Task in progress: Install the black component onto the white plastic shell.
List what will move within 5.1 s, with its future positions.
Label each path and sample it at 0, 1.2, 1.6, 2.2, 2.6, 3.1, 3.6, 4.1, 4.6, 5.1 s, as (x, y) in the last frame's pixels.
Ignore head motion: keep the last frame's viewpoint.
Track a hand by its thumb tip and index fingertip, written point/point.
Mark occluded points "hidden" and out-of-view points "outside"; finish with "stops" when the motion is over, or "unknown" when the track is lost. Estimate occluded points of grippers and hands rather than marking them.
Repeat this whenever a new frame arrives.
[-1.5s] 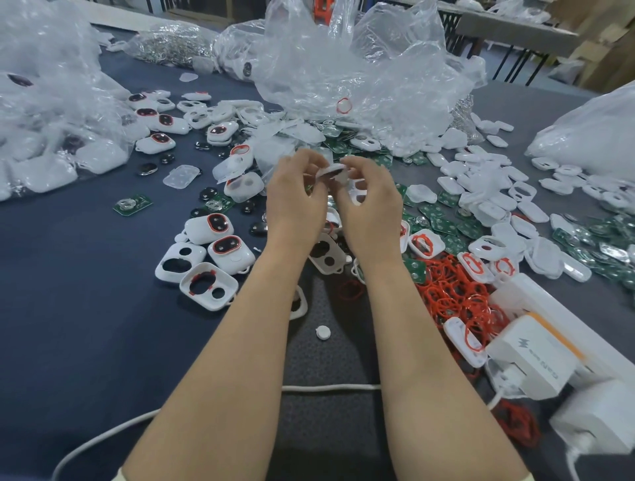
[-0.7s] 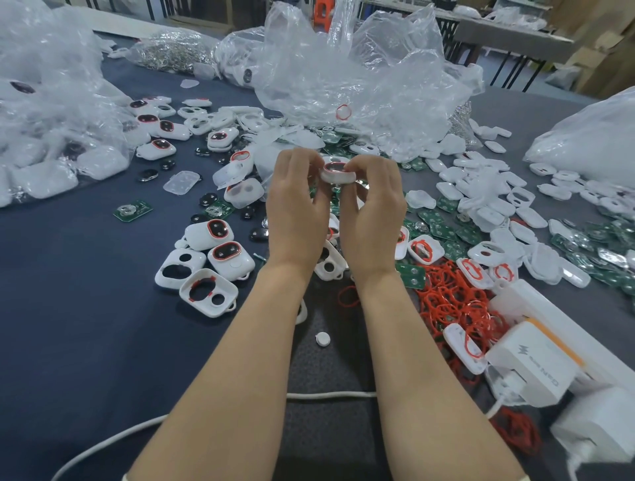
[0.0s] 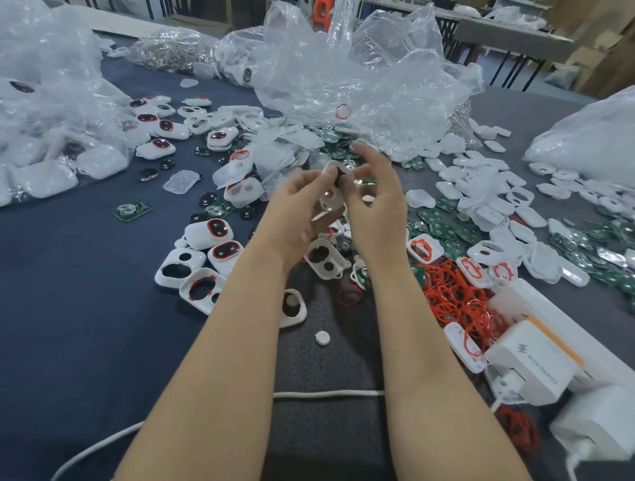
white plastic shell with red ring: (332, 188) (340, 183) (336, 181) (338, 186) (340, 190) (340, 191) (307, 187) (322, 188) (319, 187) (321, 180)
black oval component: (339, 173) hidden (335, 172) (337, 180) (340, 184) (340, 185) (305, 181) (320, 183) (316, 181) (318, 176)
left hand: (334, 169)/(338, 178) (336, 174)/(338, 179) (329, 174)/(326, 178) (333, 181)/(329, 180) (337, 181)/(332, 180) (335, 187)/(336, 182) (301, 183)/(299, 180) (318, 182)/(313, 183) (316, 177)/(311, 180) (323, 191)/(313, 178)
right hand: (345, 175)/(349, 149) (345, 173)/(348, 175) (342, 168)/(349, 165) (342, 184)/(344, 179) (345, 190)/(349, 184) (344, 189)/(350, 188) (355, 233)/(346, 230) (350, 180)/(345, 189) (353, 185)/(350, 179) (341, 182)/(340, 182)

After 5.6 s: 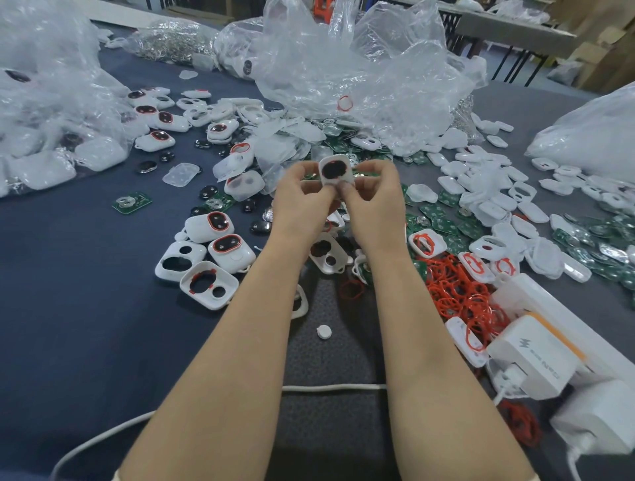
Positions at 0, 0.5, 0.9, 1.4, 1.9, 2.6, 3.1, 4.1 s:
white plastic shell with red ring: (336, 174) (336, 176) (331, 179) (292, 167) (279, 166) (321, 182) (336, 190) (329, 186)
black oval component: (334, 169) (335, 171) (330, 174) (288, 162) (275, 161) (320, 177) hidden hidden
translucent plastic insert: hidden hidden hidden (312, 207) (309, 207) (344, 182) (342, 182) (337, 174)
left hand: (335, 184)/(329, 170) (331, 184)/(330, 171) (330, 186)/(326, 175) (292, 175)/(280, 154) (279, 173)/(268, 156) (316, 178)/(315, 167) (315, 169)/(334, 176) (311, 169)/(317, 171)
right hand: (341, 179)/(354, 169) (342, 182)/(347, 176) (339, 174)/(343, 178) (327, 204)/(328, 204) (317, 194)/(325, 193) (357, 170)/(361, 164) (360, 170)/(362, 153) (348, 170)/(349, 164)

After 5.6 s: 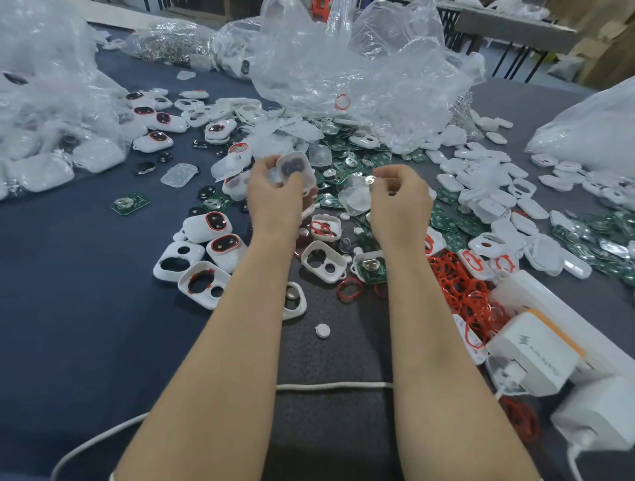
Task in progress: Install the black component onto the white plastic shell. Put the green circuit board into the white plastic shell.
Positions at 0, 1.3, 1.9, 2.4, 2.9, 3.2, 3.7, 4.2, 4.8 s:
white plastic shell with red ring: (296, 173) (311, 178) (326, 184) (332, 189) (332, 186) (334, 185) (334, 184) (313, 171) (315, 174)
translucent plastic insert: (295, 170) (310, 176) (326, 183) hidden hidden hidden hidden hidden hidden
green circuit board: hidden (360, 181) (349, 170) (335, 180) (332, 184) (335, 183) (334, 180) (312, 168) (314, 172)
left hand: (299, 178)/(288, 160) (308, 174)/(304, 165) (312, 166)/(320, 168) (309, 153)/(333, 169) (308, 154)/(331, 170) (331, 173)/(333, 168) (333, 185)/(331, 169) (315, 174)/(308, 157) (314, 176)/(308, 159)
right hand: (382, 178)/(372, 170) (366, 169)/(357, 168) (360, 170)/(361, 160) (346, 175)/(339, 162) (344, 175)/(335, 162) (346, 175)/(340, 157) (341, 179)/(340, 171) (408, 175)/(394, 160) (399, 203)/(387, 184)

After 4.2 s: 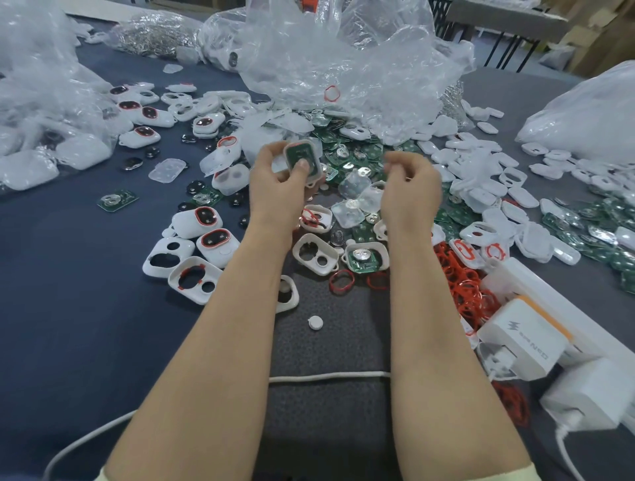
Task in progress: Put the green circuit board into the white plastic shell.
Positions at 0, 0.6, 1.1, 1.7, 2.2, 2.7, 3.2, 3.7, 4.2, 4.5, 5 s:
white plastic shell with red ring: (304, 163) (305, 166) (303, 162) (381, 120) (448, 100) (420, 67) (371, 58) (290, 128) (304, 161) (283, 156) (299, 161)
green circuit board: (302, 160) (304, 164) (302, 159) (381, 118) (447, 98) (419, 66) (370, 56) (288, 126) (303, 159) (282, 154) (298, 159)
left hand: (305, 166)/(297, 149) (305, 168)/(298, 151) (302, 160)/(294, 145) (383, 122)/(377, 108) (445, 108)/(442, 95) (417, 76)/(413, 62) (370, 63)/(362, 49) (291, 127)/(280, 119) (303, 160)/(294, 150) (283, 157)/(275, 147) (298, 160)/(291, 149)
right hand: (399, 165)/(384, 150) (391, 194)/(378, 175) (378, 197)/(373, 179) (409, 161)/(429, 150) (459, 149)/(464, 144) (422, 136)/(434, 141) (359, 135)/(357, 131) (386, 158)/(376, 145) (343, 170)/(354, 159) (381, 180)/(381, 155) (342, 188)/(343, 173)

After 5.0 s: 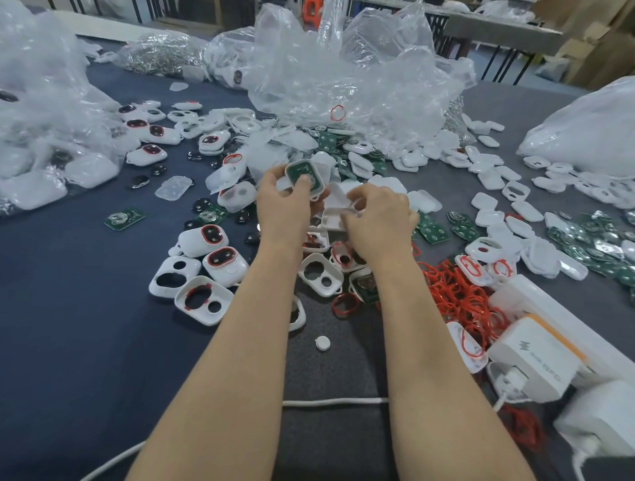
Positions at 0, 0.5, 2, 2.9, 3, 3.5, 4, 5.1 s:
white plastic shell with red ring: (305, 178) (311, 177) (320, 182) (337, 194) (342, 196) (326, 186) (318, 186) (355, 190)
green circuit board: (304, 177) (310, 175) (318, 179) (334, 188) hidden hidden hidden hidden
white plastic back cover: hidden (354, 193) (349, 174) (348, 192) (346, 194) (327, 184) (319, 183) (356, 188)
left hand: (303, 177)/(296, 167) (310, 177)/(305, 165) (319, 180)/(317, 167) (319, 178)/(335, 178) (327, 183)/(339, 180) (302, 180)/(313, 173) (306, 173)/(309, 175) (347, 192)/(343, 178)
right hand: (347, 205)/(348, 190) (350, 180)/(351, 188) (363, 177)/(356, 170) (363, 178)/(351, 168) (357, 177)/(342, 170) (315, 190)/(322, 171) (314, 189)/(315, 170) (360, 176)/(355, 172)

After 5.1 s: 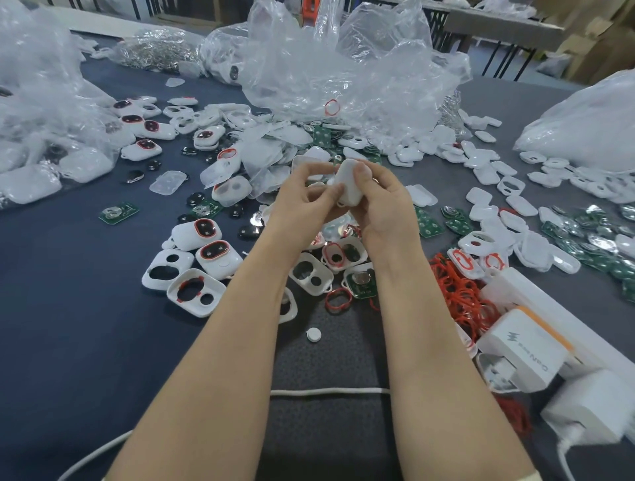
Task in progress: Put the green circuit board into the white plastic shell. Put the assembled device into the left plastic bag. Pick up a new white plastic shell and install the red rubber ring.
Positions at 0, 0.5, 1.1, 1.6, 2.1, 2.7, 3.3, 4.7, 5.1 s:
white plastic shell with red ring: (349, 183) (331, 172) (334, 170) (321, 172) (330, 172) (334, 173) (346, 179) hidden hidden
white plastic back cover: (350, 181) (331, 168) (335, 167) hidden hidden hidden hidden hidden hidden
clear plastic insert: (168, 182) (168, 182) (168, 182) (168, 182) (168, 182) (168, 182) (168, 182) (216, 173) (201, 158)
left hand: (341, 185)/(337, 171) (321, 177)/(317, 177) (307, 160)/(319, 171) (318, 182)/(319, 172) (323, 183)/(331, 169) (323, 181)/(337, 166) (333, 180)/(342, 169) (166, 128)/(168, 122) (173, 145)/(175, 139)
right hand: (354, 170)/(348, 165) (332, 180)/(320, 177) (341, 160)/(339, 156) (342, 179)/(338, 165) (336, 178)/(331, 171) (332, 176)/(330, 173) (343, 177)/(341, 172) (233, 156)/(235, 154) (208, 147)/(218, 136)

